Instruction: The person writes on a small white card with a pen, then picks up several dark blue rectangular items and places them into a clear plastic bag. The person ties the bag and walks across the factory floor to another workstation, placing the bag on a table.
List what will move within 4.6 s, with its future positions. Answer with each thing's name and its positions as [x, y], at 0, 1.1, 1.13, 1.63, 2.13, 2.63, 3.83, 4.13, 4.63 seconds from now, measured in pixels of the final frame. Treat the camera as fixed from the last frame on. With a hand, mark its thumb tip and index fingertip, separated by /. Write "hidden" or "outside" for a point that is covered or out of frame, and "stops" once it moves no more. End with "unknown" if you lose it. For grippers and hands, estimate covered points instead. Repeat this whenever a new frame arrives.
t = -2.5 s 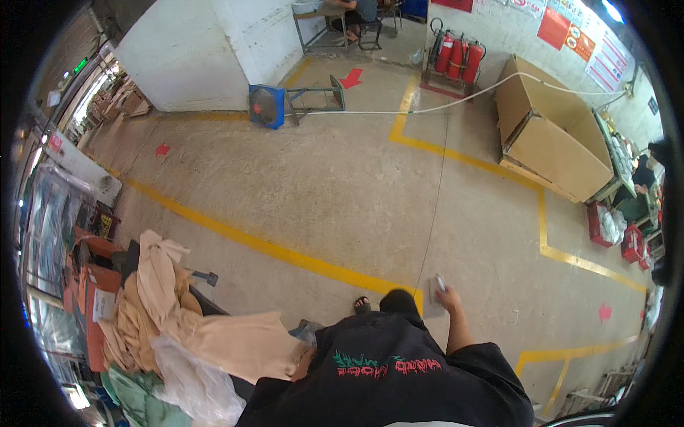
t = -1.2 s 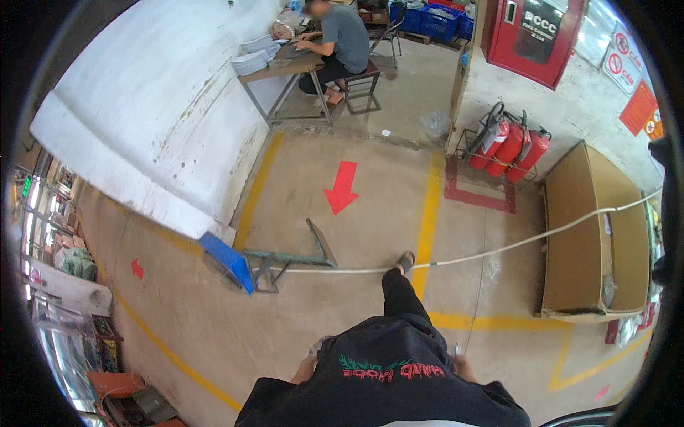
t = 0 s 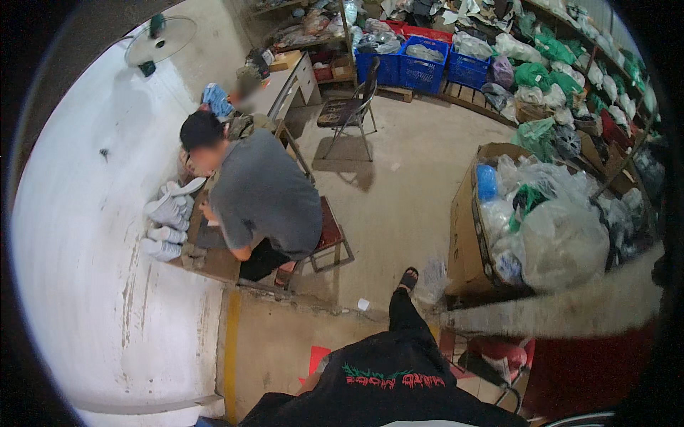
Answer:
clear plastic bag of dark blue pieces: hidden hidden hidden [358, 73] [352, 36] [343, 15] [327, 18] [334, 13] hidden
white card with handwriting: hidden hidden hidden [438, 90] [443, 102] [418, 67] [405, 87] [416, 83] [439, 61]
white pen with blue cap: hidden hidden hidden [441, 83] [446, 99] [421, 62] [414, 86] [423, 83] [446, 62]
left hand: [326, 365]/[323, 372] [349, 189]/[346, 202] [350, 182]/[347, 195] [332, 83]/[335, 92] [332, 46]/[330, 47] [323, 19]/[318, 20] [316, 17]/[313, 17] [349, 35]/[347, 35] [431, 56]/[430, 60]
right hand: [445, 371]/[446, 376] [461, 205]/[461, 214] [461, 201]/[461, 210] [440, 86]/[443, 88] [444, 101]/[448, 102] [419, 63]/[422, 66] [409, 84]/[411, 89] [418, 80]/[422, 86] [441, 60]/[443, 65]

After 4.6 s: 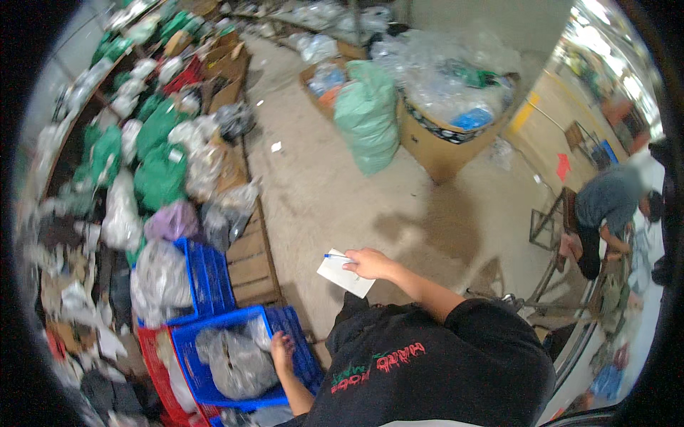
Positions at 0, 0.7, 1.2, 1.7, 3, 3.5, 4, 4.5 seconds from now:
white card with handwriting: [344, 274] [419, 164] [470, 126] [529, 124] [581, 277] [592, 296] [611, 294] [613, 317]
white pen with blue cap: [339, 257] [444, 165] [508, 137] [537, 148] [575, 295] [584, 325] [608, 323] [610, 341]
small stack of rounded white tags: hidden [426, 159] [501, 131] hidden [583, 261] [600, 273] [614, 269] [615, 293]
left hand: [277, 333]/[280, 331] [425, 142]/[430, 141] [469, 107]/[479, 119] [536, 112]/[538, 129] [594, 276]/[588, 279] [603, 293]/[599, 292] [619, 281]/[615, 279] [619, 301]/[616, 300]
right hand: [343, 269]/[345, 262] [429, 164]/[435, 167] [495, 135]/[499, 136] [534, 144]/[525, 144] [579, 282]/[575, 283] [586, 310]/[584, 310] [609, 312]/[606, 311] [612, 331]/[609, 330]

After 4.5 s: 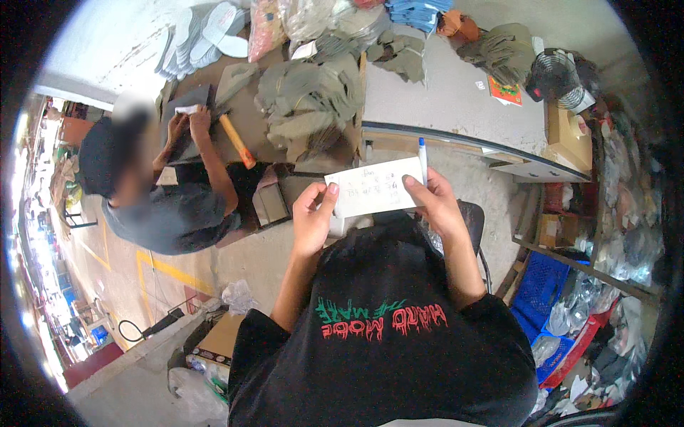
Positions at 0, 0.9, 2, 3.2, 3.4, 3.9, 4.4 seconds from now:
white card with handwriting: [374, 188] [410, 170] [414, 188] [426, 197] [425, 189] [409, 188] [408, 178]
white pen with blue cap: [422, 160] hidden hidden [449, 205] [448, 198] [435, 188] [434, 184]
small stack of rounded white tags: [336, 224] [322, 181] [344, 201] hidden hidden hidden hidden
notebook with light blue cover: hidden hidden [402, 139] [414, 154] [411, 153] [402, 152] [403, 150]
wide shallow desk drawer: [427, 145] [431, 154] [438, 171] [442, 175] stops
left hand: [335, 187]/[337, 193] [323, 171]/[301, 151] [349, 175]/[339, 156] [383, 155]/[387, 146] [387, 150]/[385, 140] stops
right hand: [405, 177]/[397, 173] [418, 163]/[418, 156] [425, 186]/[421, 181] [442, 212]/[441, 215] [439, 200]/[435, 203] [425, 194]/[419, 192] [424, 188]/[419, 188]

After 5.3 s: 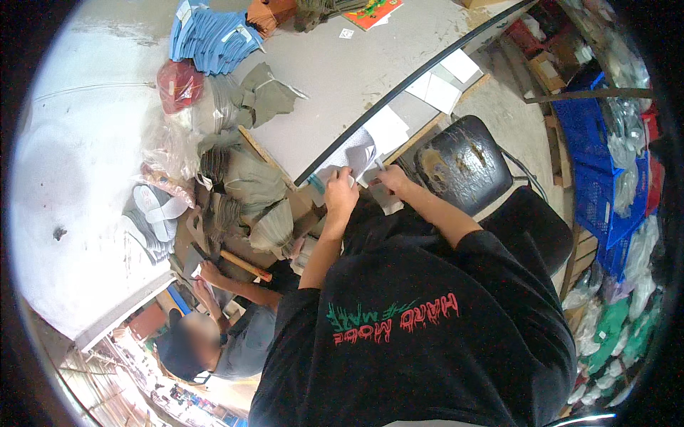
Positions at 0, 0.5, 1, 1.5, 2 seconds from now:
white card with handwriting: [385, 196] [380, 173] [377, 170] hidden hidden
white pen with blue cap: [381, 165] [391, 160] [396, 159] hidden hidden
left hand: [354, 182]/[348, 172] [341, 170]/[330, 167] [339, 170]/[331, 170] [360, 193]/[342, 170] [350, 247]/[345, 243]
right hand: [377, 175]/[372, 179] [388, 170]/[388, 178] [396, 171]/[396, 175] [375, 166]/[376, 171] [371, 161]/[368, 161]

